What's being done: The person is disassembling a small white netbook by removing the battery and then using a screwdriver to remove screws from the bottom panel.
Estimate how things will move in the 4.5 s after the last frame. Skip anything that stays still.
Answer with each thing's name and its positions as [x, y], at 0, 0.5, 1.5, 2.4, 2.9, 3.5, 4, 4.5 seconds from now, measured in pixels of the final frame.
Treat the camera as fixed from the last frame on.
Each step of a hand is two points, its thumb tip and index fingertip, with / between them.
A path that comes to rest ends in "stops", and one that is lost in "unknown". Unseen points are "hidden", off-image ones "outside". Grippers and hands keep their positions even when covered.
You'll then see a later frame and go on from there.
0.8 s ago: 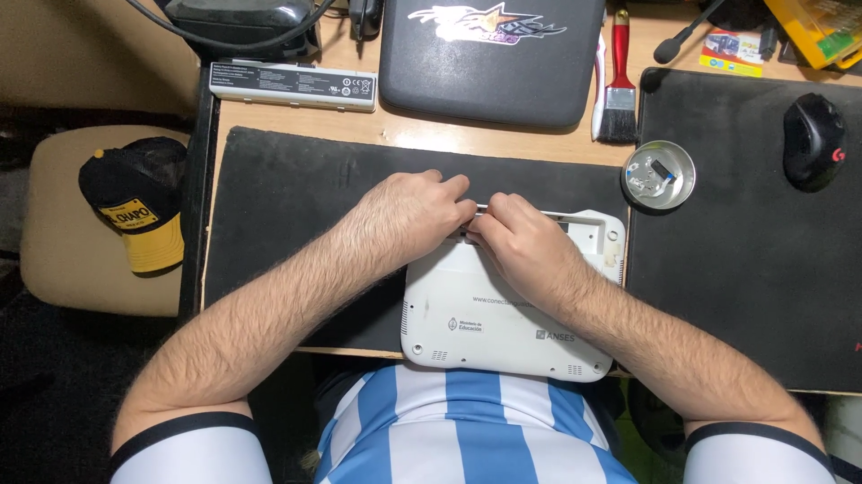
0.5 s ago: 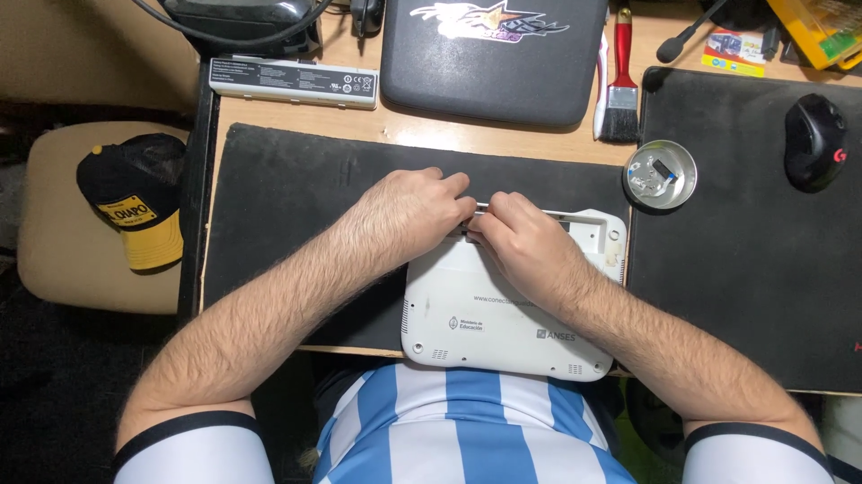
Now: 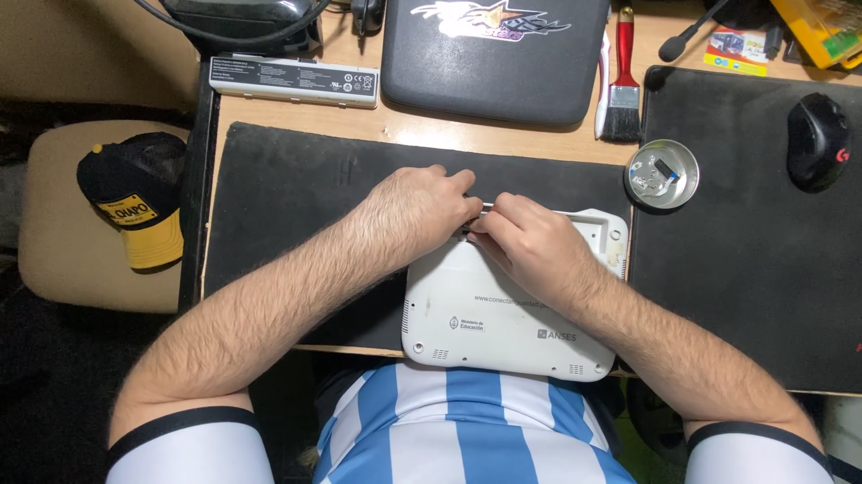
red and orange screwdriver: hidden [491, 232] [465, 241] [473, 236] [488, 226] [559, 197] [565, 245] [567, 245]
left hand: [454, 212]/[461, 209] [456, 210]/[454, 214] [456, 205]/[452, 212] [456, 210]/[454, 213] [443, 199]/[459, 204] [440, 192]/[443, 194] [491, 257]/[493, 232] [489, 252]/[492, 248]
right hand: [481, 232]/[487, 229] [475, 231]/[483, 223] [463, 242]/[468, 239] [476, 240]/[456, 225] [487, 244]/[487, 208] [570, 192]/[584, 177] [552, 252]/[592, 235] [562, 250]/[600, 223]

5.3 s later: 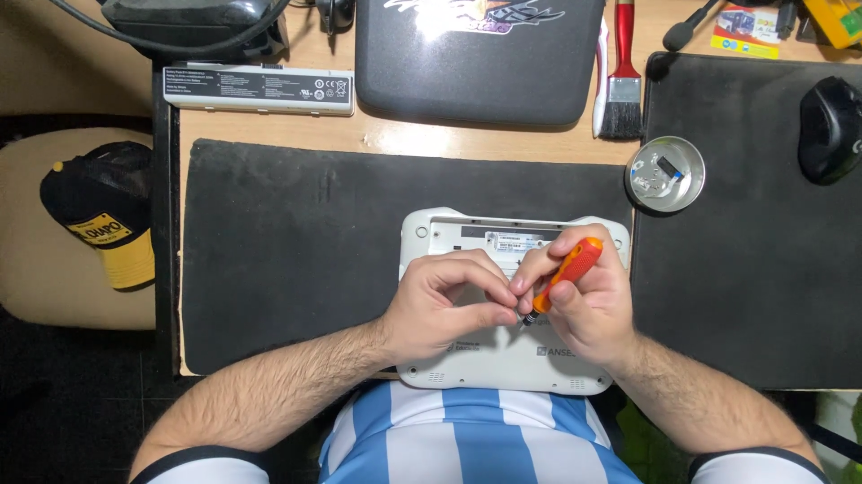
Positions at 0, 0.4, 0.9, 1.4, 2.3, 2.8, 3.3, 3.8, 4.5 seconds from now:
white netbook: [512, 302] [512, 302] [512, 302] [512, 302] [514, 309] [514, 321] [509, 324] [508, 296] [513, 298]
red and orange screwdriver: [562, 280] [551, 307] [567, 322] [747, 171] [659, 230] [655, 235] [660, 242] [672, 219] [675, 224]
left hand: [519, 318]/[517, 303] [518, 354]/[523, 354] [507, 317]/[472, 334] [449, 234]/[418, 243] [459, 231]/[457, 224] [452, 221]/[464, 238] [432, 253]/[440, 257] [423, 218]/[437, 220] [420, 239]/[434, 221]
right hand: [557, 280]/[560, 249] [510, 335]/[536, 317] [505, 328]/[546, 334] [693, 163]/[732, 183] [620, 237]/[611, 223] [621, 251]/[614, 249] [626, 275]/[611, 252] [629, 242]/[617, 211] [639, 261]/[624, 220]

